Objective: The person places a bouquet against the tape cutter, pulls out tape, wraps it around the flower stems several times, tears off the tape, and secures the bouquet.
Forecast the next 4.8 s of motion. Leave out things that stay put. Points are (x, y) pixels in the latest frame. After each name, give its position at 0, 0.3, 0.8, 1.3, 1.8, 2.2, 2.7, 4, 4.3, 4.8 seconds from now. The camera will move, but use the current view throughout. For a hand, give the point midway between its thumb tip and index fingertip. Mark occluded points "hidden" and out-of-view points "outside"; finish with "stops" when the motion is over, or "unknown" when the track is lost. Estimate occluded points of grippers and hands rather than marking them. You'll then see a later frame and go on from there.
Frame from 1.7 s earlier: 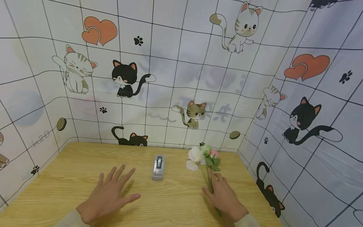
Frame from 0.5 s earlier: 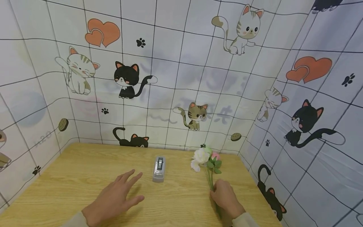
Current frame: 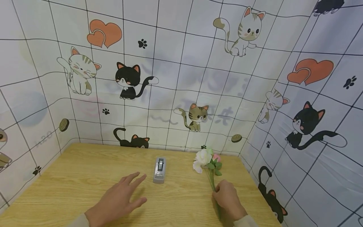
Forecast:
bouquet of artificial flowers: (210, 169) (209, 169) (206, 166) (196, 160) (184, 157) (173, 157) (160, 162) (130, 189) (131, 191) (130, 192)
left hand: (148, 188) (150, 190) (156, 190) (160, 191) (155, 189) (151, 184) (151, 179) (158, 175) stops
right hand: (218, 197) (215, 193) (212, 190) (204, 187) (195, 184) (187, 185) (177, 188) (166, 200) (169, 200) (170, 201)

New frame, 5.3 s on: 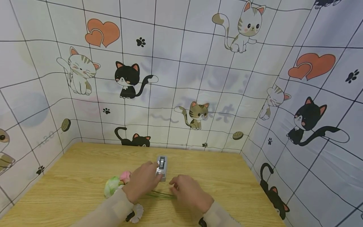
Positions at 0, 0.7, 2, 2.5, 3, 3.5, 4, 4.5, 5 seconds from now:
left hand: (162, 174) (162, 172) (161, 170) (162, 171) (159, 178) (160, 187) (156, 202) (155, 199) (154, 198)
right hand: (172, 188) (170, 166) (168, 165) stops

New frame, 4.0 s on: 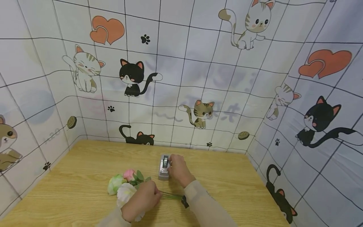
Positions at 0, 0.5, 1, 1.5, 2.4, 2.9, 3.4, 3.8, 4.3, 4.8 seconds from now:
left hand: (159, 201) (158, 198) (157, 197) (157, 195) (159, 197) (159, 196) stops
right hand: (171, 166) (171, 166) (171, 165) (171, 166) (171, 166) (172, 167) (164, 192) (165, 197) stops

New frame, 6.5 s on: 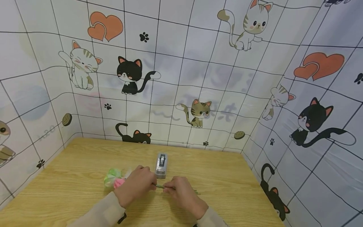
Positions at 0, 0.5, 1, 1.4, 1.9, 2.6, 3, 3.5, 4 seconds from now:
right hand: (165, 190) (165, 183) (164, 190) (165, 190) (164, 188) (163, 185) (165, 178) (165, 186) (165, 186)

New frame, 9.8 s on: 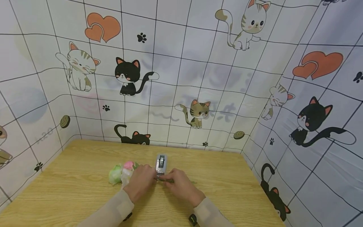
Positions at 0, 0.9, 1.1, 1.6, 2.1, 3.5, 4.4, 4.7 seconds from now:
bouquet of artificial flowers: (133, 173) (134, 171) (138, 167) (147, 156) (151, 152) (156, 154) stops
left hand: (156, 178) (153, 178) (156, 180) (160, 169) (163, 171) (165, 172) (166, 173) (166, 175)
right hand: (162, 182) (166, 188) (167, 188) (168, 185) (162, 183) (160, 189) (160, 190) (160, 192)

